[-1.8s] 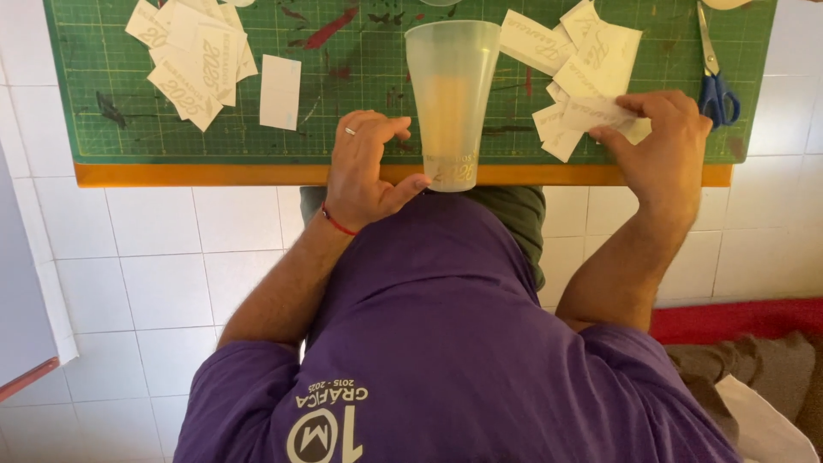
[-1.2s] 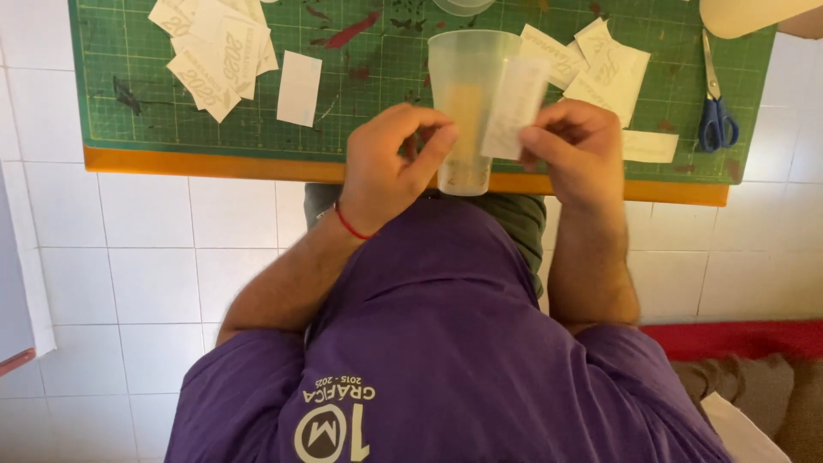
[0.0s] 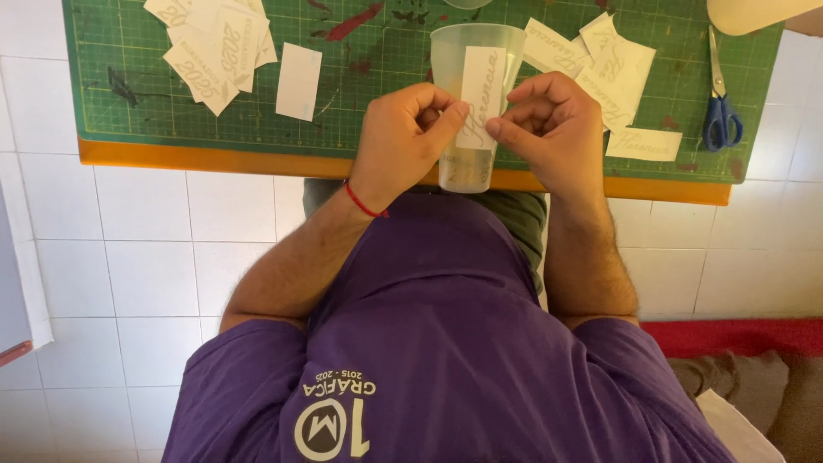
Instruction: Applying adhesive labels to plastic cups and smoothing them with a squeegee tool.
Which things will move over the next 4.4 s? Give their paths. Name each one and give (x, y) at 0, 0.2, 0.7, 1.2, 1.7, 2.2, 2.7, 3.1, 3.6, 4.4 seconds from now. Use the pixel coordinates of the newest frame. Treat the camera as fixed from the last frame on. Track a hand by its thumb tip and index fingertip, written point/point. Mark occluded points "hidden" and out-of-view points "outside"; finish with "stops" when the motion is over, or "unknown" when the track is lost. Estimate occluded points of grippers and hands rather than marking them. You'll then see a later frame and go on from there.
white "Florencia" name label: (481, 98) (480, 99) (512, 127) (525, 142) (511, 133) (525, 143) (532, 162) (524, 162) (522, 172) (527, 144)
left hand: (465, 107)/(458, 125) (464, 108)/(455, 127) (486, 133)/(471, 114) (547, 167)/(540, 150) (531, 167)/(531, 157) (537, 169)/(540, 163) (504, 166)/(507, 159) (517, 216)/(517, 142) (514, 187)/(496, 121) (520, 174)/(519, 135)
right hand: (488, 122)/(512, 103) (488, 121)/(511, 103) (526, 129)/(536, 112) (507, 169)/(528, 146) (505, 176)/(526, 153) (539, 176)/(532, 155) (522, 177)/(534, 177) (510, 187)/(526, 185) (515, 186)/(546, 183) (509, 173)/(560, 117)

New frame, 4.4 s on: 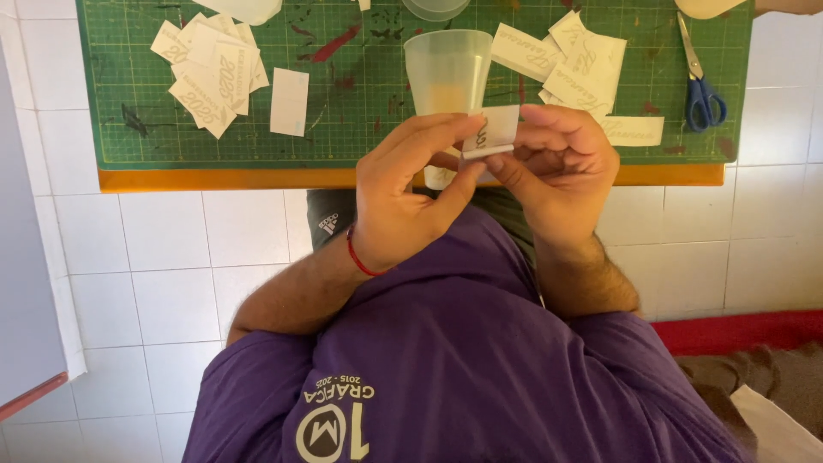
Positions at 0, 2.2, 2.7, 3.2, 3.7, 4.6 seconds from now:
white "Florencia" name label: (490, 131) (420, 129) (438, 161) (459, 111) (456, 103) (452, 101)
left hand: (486, 159)/(478, 122) (405, 174)/(394, 77) (393, 166)/(448, 110) (436, 145)/(432, 145) (438, 146)/(433, 160) (437, 143)/(430, 158)

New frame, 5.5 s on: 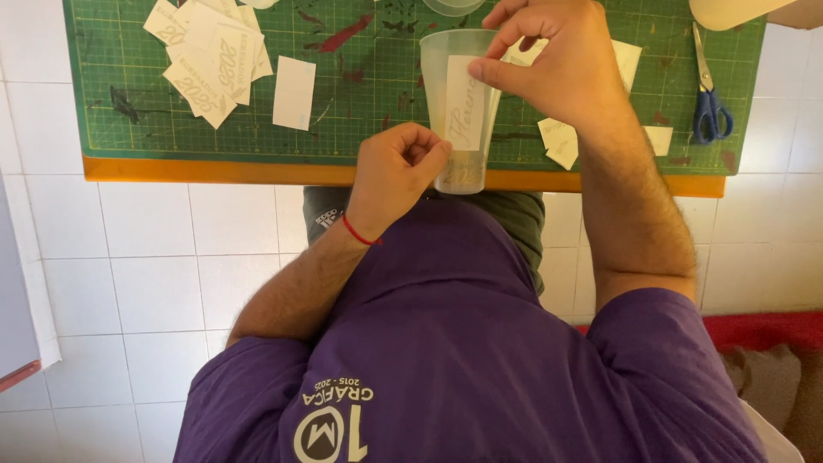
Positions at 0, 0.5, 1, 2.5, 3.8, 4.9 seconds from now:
translucent plastic cup: (462, 109) (462, 109) (464, 110) (501, 103) (476, 89) (466, 103)
white "Florencia" name label: (465, 103) (466, 103) (468, 102) (479, 115) (457, 105) (466, 117)
yellow squeegee with black edge: hidden hidden hidden hidden (482, 127) (470, 150)
left hand: (446, 147)/(439, 162) (447, 146)/(440, 160) (451, 150)/(427, 154) (486, 177)/(428, 139) (468, 168)/(417, 111) (437, 166)/(414, 97)
right hand: (471, 65)/(490, 60) (471, 67)/(488, 61) (502, 46)/(493, 25) (462, 100)/(520, 41) (508, 127)/outside (459, 146)/(486, 146)

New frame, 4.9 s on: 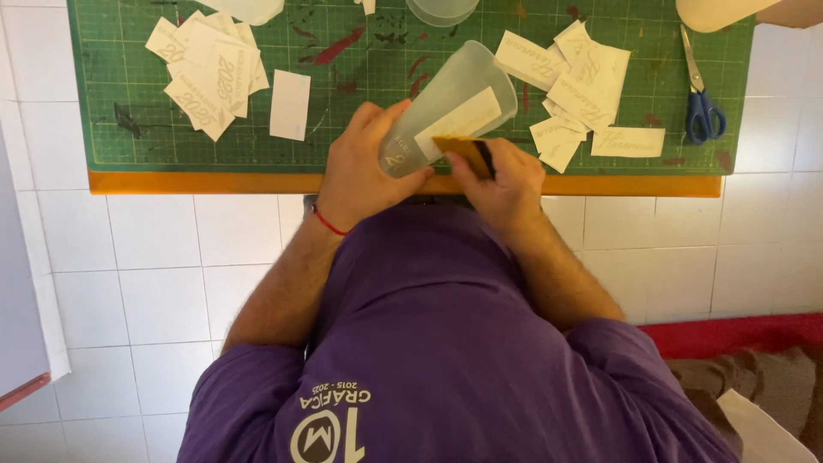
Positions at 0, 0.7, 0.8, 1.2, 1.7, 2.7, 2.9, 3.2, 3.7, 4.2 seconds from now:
translucent plastic cup: (450, 108) (455, 99) (456, 99) (453, 95) (447, 96) (444, 91) (431, 76) (459, 77) (474, 106) (473, 108)
white "Florencia" name label: (459, 122) (465, 110) (469, 108) (466, 111) (465, 115) (452, 96) (436, 83) (457, 84) (474, 115) (469, 126)
yellow squeegee with black edge: (464, 154) (433, 160) (465, 144) (474, 107) (503, 94) (560, 72) (518, 97) (514, 89) (538, 108) (538, 108)
left hand: (432, 170)/(408, 103) (441, 161)/(409, 98) (442, 162)/(410, 98) (441, 161)/(408, 97) (441, 160)/(406, 99) (441, 151)/(396, 94) (440, 149)/(385, 86) (469, 178)/(414, 92) (438, 122)/(438, 99) (452, 93)/(453, 95)
right hand: (454, 151)/(480, 150) (434, 164)/(444, 154) (447, 143)/(467, 140) (477, 116)/(483, 106) (487, 95)/(505, 103) (547, 60)/(564, 86) (518, 89)/(535, 55) (526, 98)/(518, 46) (504, 107)/(455, 83) (496, 124)/(475, 62)

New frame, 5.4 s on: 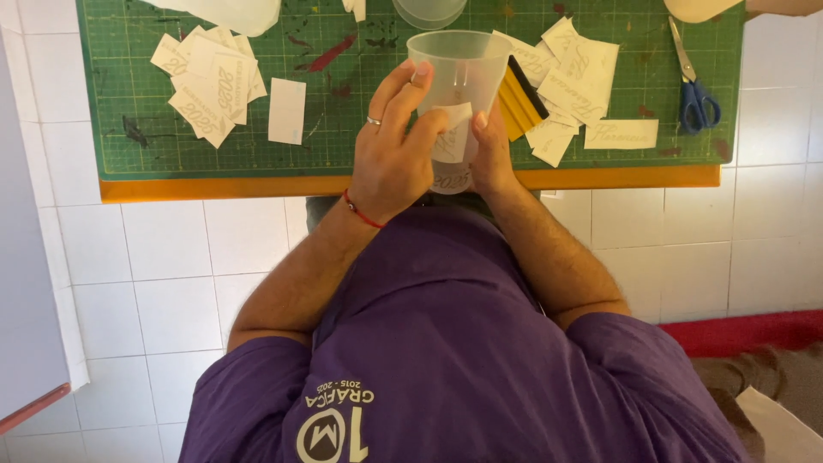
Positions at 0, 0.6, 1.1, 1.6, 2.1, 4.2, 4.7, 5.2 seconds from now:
translucent plastic cup: (457, 108) (457, 102) (462, 103) (469, 97) (479, 92) hidden hidden hidden
white "Florencia" name label: (450, 132) (456, 131) (459, 135) (462, 147) (462, 172) hidden hidden hidden
left hand: (428, 117)/(439, 120) (447, 117)/(453, 106) (451, 139)/(455, 144) (454, 162)/(459, 169) (450, 198)/(457, 204) (452, 24)/outside (463, 40)/outside (450, 67)/outside
right hand: (477, 115)/(452, 75) (479, 108)/(453, 71) (490, 101)/(445, 77) (504, 90)/(443, 96) (515, 83)/(440, 96) unknown

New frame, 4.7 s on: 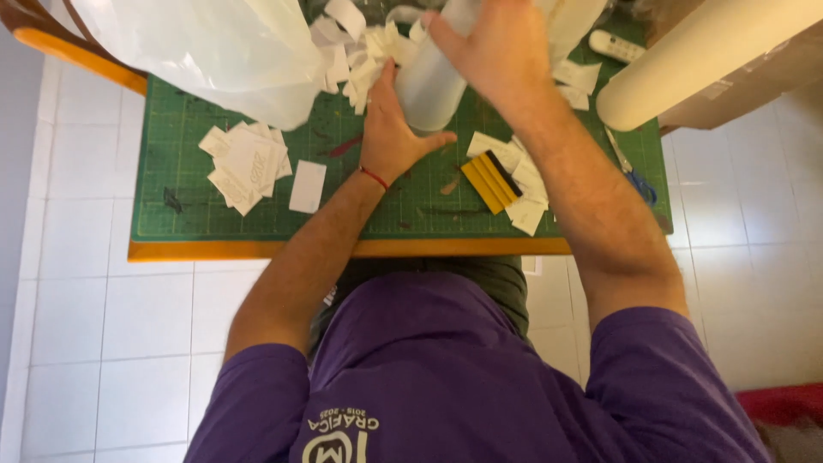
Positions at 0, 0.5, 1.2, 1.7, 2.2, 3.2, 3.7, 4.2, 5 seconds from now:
yellow squeegee with black edge: (491, 181) (491, 181) (489, 162) (443, 194) (433, 196) stops
translucent plastic cup: (440, 62) (519, 88) (641, 130) (500, 175) (441, 190) stops
white "2025" label: (307, 186) (307, 186) (307, 186) (307, 186) (307, 186) (397, 258) (435, 261) (432, 224) (459, 220)
left hand: (452, 136)/(388, 62) (444, 155)/(416, 80) (491, 193)/(449, 145) (434, 238)/(430, 161) (424, 232)/(405, 161) (388, 261)/(386, 246) (399, 241)/(409, 224) (462, 247)/(456, 241) (463, 256)/(458, 254)

